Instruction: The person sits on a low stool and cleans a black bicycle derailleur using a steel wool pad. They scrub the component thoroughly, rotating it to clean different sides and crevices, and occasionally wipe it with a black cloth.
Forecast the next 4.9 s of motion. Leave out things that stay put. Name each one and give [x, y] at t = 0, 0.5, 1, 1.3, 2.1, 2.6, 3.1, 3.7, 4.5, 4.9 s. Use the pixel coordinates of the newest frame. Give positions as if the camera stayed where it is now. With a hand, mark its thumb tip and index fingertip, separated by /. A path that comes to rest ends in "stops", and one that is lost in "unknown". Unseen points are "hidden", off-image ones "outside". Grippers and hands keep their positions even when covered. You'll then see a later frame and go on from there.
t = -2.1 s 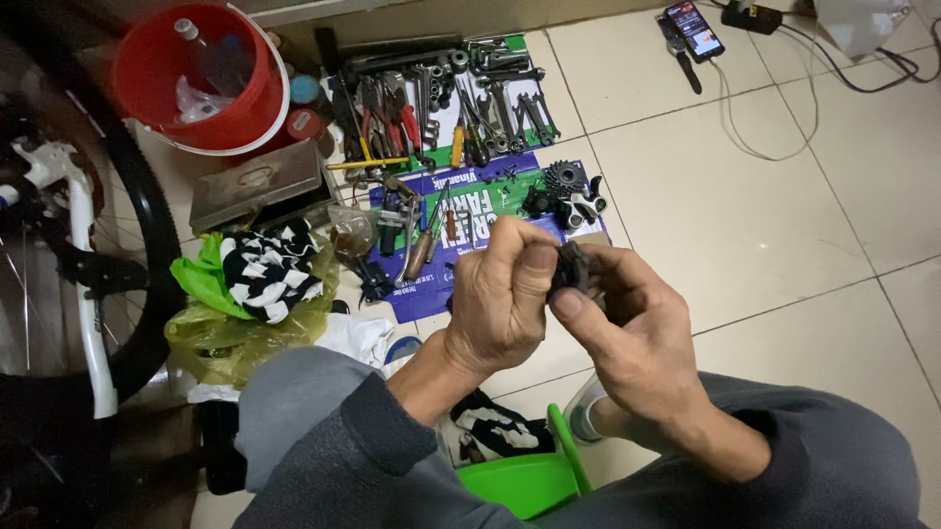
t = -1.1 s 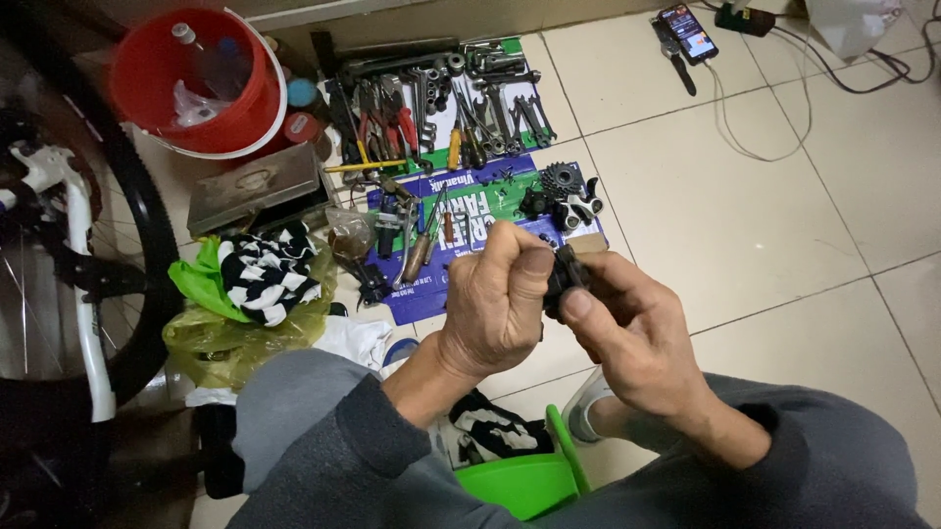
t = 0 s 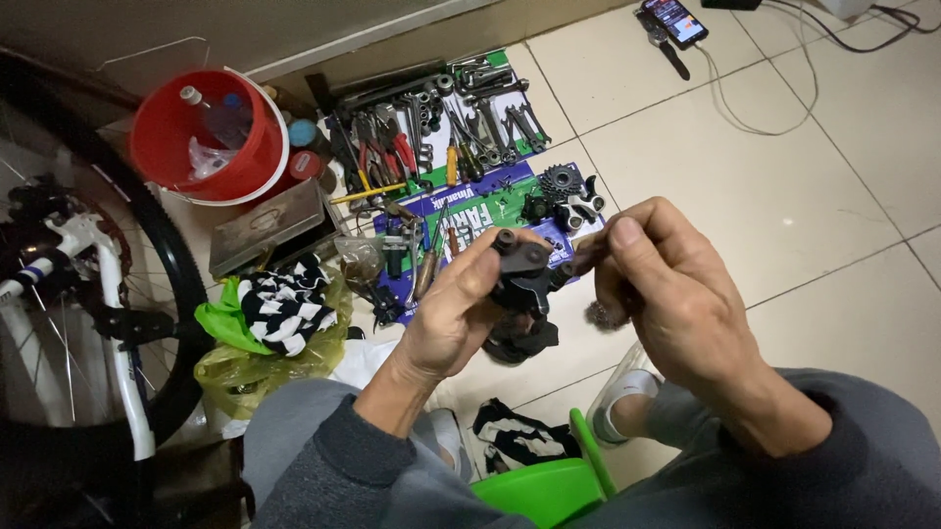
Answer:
black bicycle component (derailleur): [525, 275] [527, 293] [519, 295] [517, 291] [509, 283] [536, 289] [530, 291] [531, 290] [519, 305] [526, 293]
dark L-shaped hex key: [585, 257] [559, 271] [550, 275] [548, 285] hidden hidden hidden hidden hidden hidden
left hand: [493, 252]/[541, 247] [503, 258]/[549, 268] [510, 261]/[537, 273] [517, 269]/[526, 289] [539, 274]/[516, 276] [567, 297]/[532, 280] [564, 286]/[541, 278] [559, 292]/[526, 278] [523, 254]/[526, 291] [555, 290]/[522, 290]
right hand: [618, 224]/[598, 252] [572, 277]/[568, 273] [565, 281]/[568, 288] [562, 287]/[566, 296] [552, 278]/[553, 289] [565, 279]/[562, 292] [564, 272]/[557, 286] [555, 270]/[552, 285] [558, 297]/[558, 310] [553, 277]/[553, 299]

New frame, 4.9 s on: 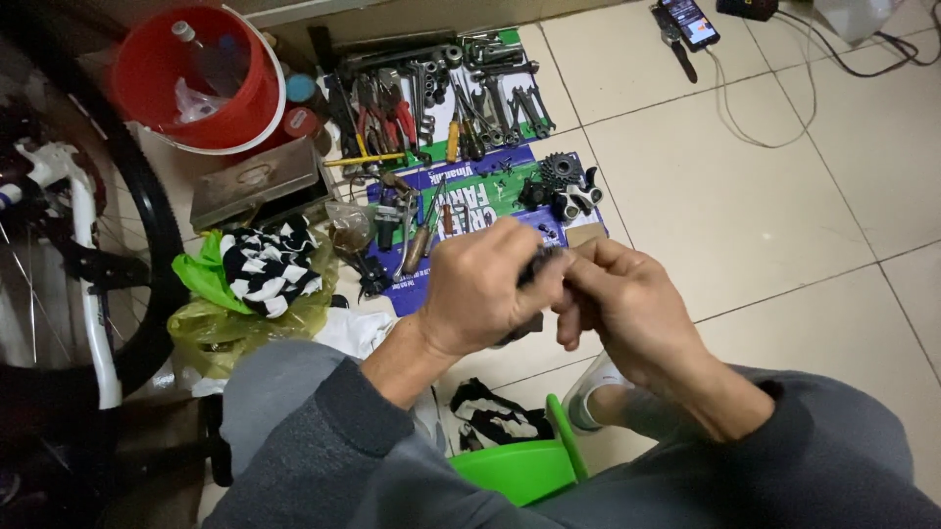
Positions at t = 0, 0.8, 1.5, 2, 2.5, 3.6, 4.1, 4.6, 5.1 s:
black bicycle component (derailleur): [538, 267] [525, 266] [520, 271] [521, 256] [516, 271] [505, 237] [507, 264] [526, 276] [501, 241]
dark L-shaped hex key: hidden [593, 220] [585, 247] [584, 308] [547, 268] [561, 290] [552, 270] [591, 283] [561, 247]
left hand: [570, 267]/[533, 265] [556, 240]/[537, 277] [529, 219]/[539, 269] [546, 243]/[517, 256] [530, 220]/[506, 268] [528, 224]/[515, 250] [522, 214]/[514, 261] [556, 247]/[567, 271] [484, 188]/[513, 223]
right hand: [564, 256]/[560, 278] [578, 255]/[562, 244] [571, 269]/[573, 237] [565, 256]/[565, 253] [564, 278]/[550, 264] [555, 263]/[542, 250] [559, 379]/[535, 288] [599, 200]/[589, 195] [564, 268]/[553, 285]

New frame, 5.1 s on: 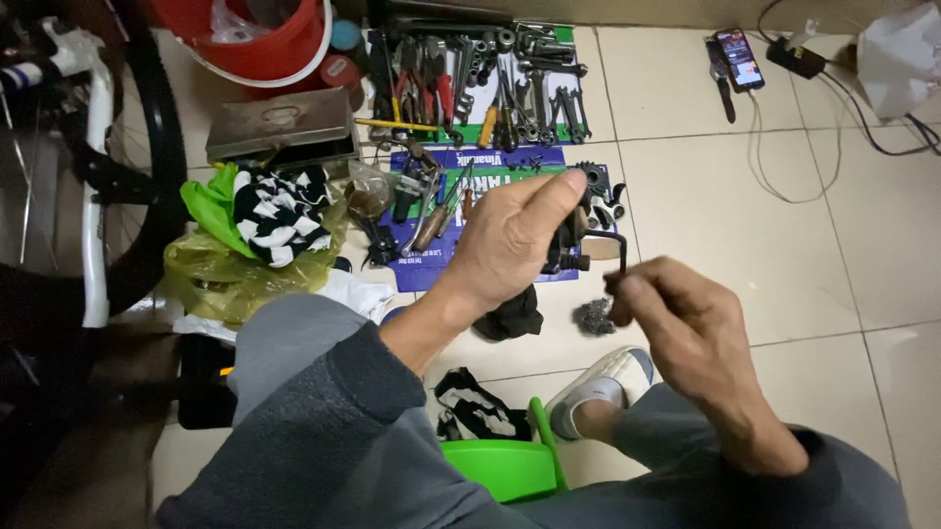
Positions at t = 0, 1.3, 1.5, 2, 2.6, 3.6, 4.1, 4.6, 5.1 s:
black bicycle component (derailleur): [568, 238] [565, 234] [566, 237] [586, 278] [594, 277] [633, 237] [631, 246] [600, 261] [598, 267]
dark L-shaped hex key: [623, 257] [609, 272] [629, 261] [642, 264] [682, 255] hidden hidden hidden hidden
left hand: [567, 181]/[579, 223] [579, 180]/[538, 232] [595, 211]/[564, 253] [606, 225]/[597, 277] [614, 220]/[621, 254] [613, 240]/[620, 213] [626, 251]/[629, 206] [609, 220]/[630, 229] [603, 210]/[621, 257]
right hand: [623, 279]/[605, 293] [599, 337]/[600, 334] [651, 268]/[645, 272] [656, 200]/[660, 189] [723, 178]/[689, 205] [593, 266]/[658, 196] [598, 277]/[652, 197] [576, 290]/[637, 212] [584, 306]/[631, 213]

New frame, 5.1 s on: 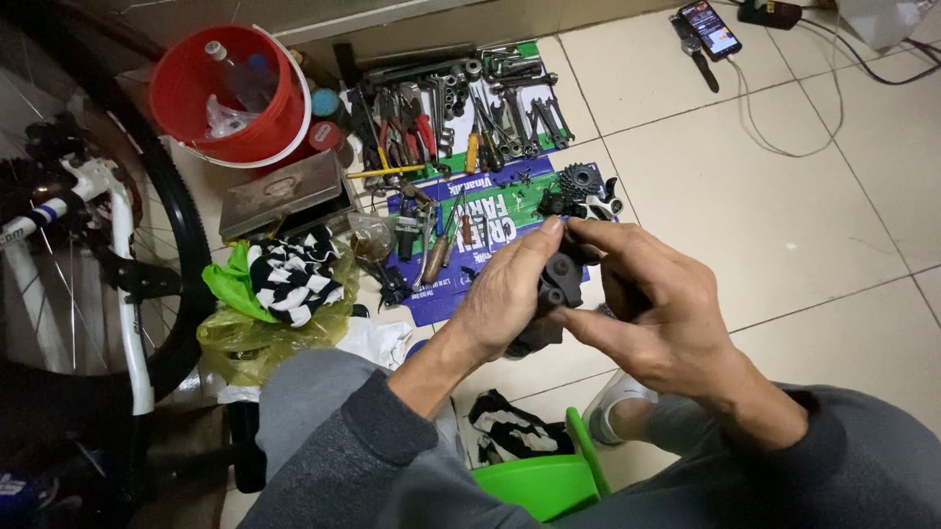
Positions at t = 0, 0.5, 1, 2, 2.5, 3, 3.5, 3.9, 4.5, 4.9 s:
black bicycle component (derailleur): [560, 276] [556, 275] [581, 256] [570, 247] [562, 246] [550, 233] [546, 232] [539, 228] [483, 209] [431, 209]
left hand: [552, 223]/[586, 262] [555, 223]/[583, 263] [560, 223]/[606, 238] [563, 235]/[556, 232] [559, 242]/[548, 225] [549, 224]/[527, 218] [542, 226]/[530, 209] [529, 214]/[529, 211] [461, 190]/[469, 189] [403, 199]/[410, 197]
right hand: [552, 316]/[574, 222] [547, 315]/[571, 223] [610, 271]/[584, 208] [617, 242]/[608, 217] [606, 244]/[594, 215] [577, 266]/[571, 228] [558, 274]/[564, 241] [553, 271]/[563, 229] [554, 259]/[555, 254] [542, 263]/[540, 258]

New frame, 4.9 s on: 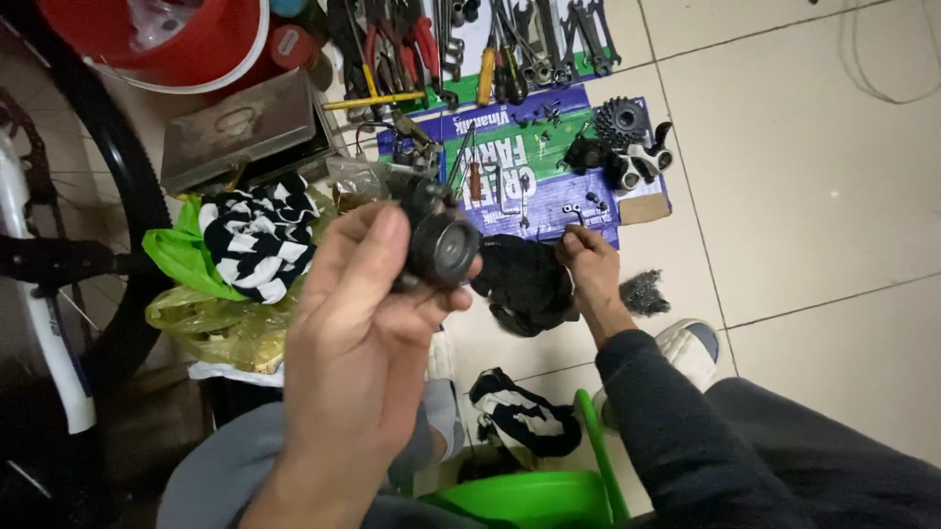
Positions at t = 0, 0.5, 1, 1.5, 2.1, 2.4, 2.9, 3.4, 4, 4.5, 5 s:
black bicycle component (derailleur): [437, 240] [413, 250] [390, 264] [384, 240] [472, 191] [498, 195] [565, 202] [593, 228] [618, 261] [592, 331] [601, 305]
dark L-shaped hex key: [566, 220] [553, 236] [553, 236] [553, 236] [553, 236] [553, 236] [553, 236] [553, 236] hidden hidden hidden
hex key with silver tip: hidden [526, 221] [508, 226] [489, 241] [547, 256] [595, 291] [620, 327] [636, 372] [654, 372] [670, 373] [741, 323]
black cloth: [523, 284] [499, 332] [513, 349] stops
left hand: [391, 230]/[403, 214] [358, 233]/[382, 224] [332, 245]/[351, 257] [327, 220]/[384, 213] [417, 172]/[458, 159] [450, 175]/[494, 142] [522, 217]/[526, 126] [571, 262]/[547, 148] [628, 290]/[607, 187] [593, 256]/[618, 328] [596, 274]/[626, 231]
right hand: [568, 235]/[566, 227] [515, 333]/[504, 320] [531, 268]/[537, 256] [530, 281]/[532, 269] [584, 203]/[571, 188] [623, 306]/[608, 271] [651, 272]/[638, 264] [668, 282]/[672, 298] [714, 241]/[707, 267] [670, 326]/[685, 344] [753, 323]/[760, 310]

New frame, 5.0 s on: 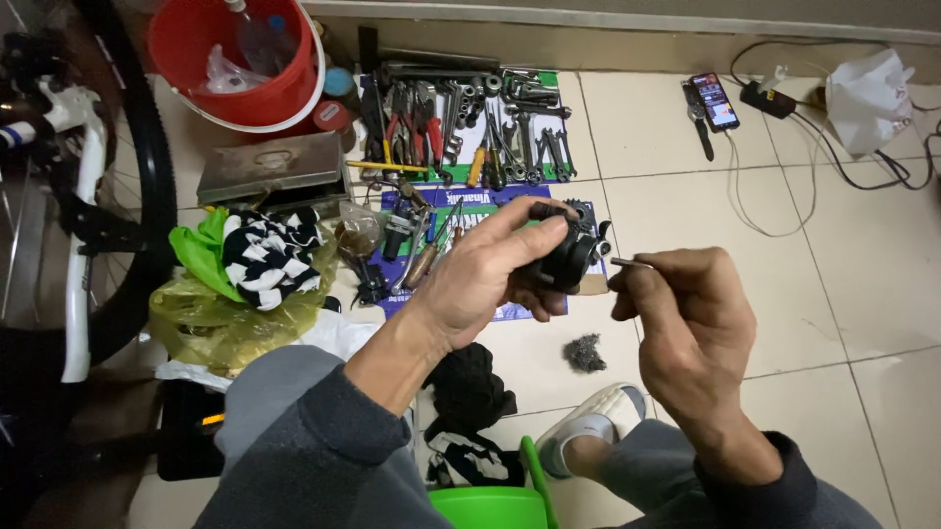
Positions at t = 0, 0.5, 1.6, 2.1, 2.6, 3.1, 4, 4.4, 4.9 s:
black bicycle component (derailleur): [560, 253] [583, 242] [599, 248] [607, 260] [578, 263] [600, 264] [610, 253] [606, 253] [599, 245]
hex key with silver tip: [629, 263] [618, 264] [627, 304] [629, 292] [631, 279] [655, 301] [648, 296] hidden hidden
left hand: [560, 224]/[576, 219] [585, 248]/[596, 200] [593, 264]/[613, 207] [613, 277]/[614, 223] [583, 226]/[594, 239] [622, 314]/[615, 214] [595, 270]/[604, 216] [572, 231]/[588, 219] [598, 245]/[589, 211]
right hand: [637, 271]/[640, 262] [630, 269]/[624, 271] [644, 268]/[631, 279] [653, 276]/[647, 281] [635, 286]/[642, 273] [607, 303]/[627, 240] [604, 298]/[620, 230] [617, 294]/[627, 222] [623, 266]/[623, 229]

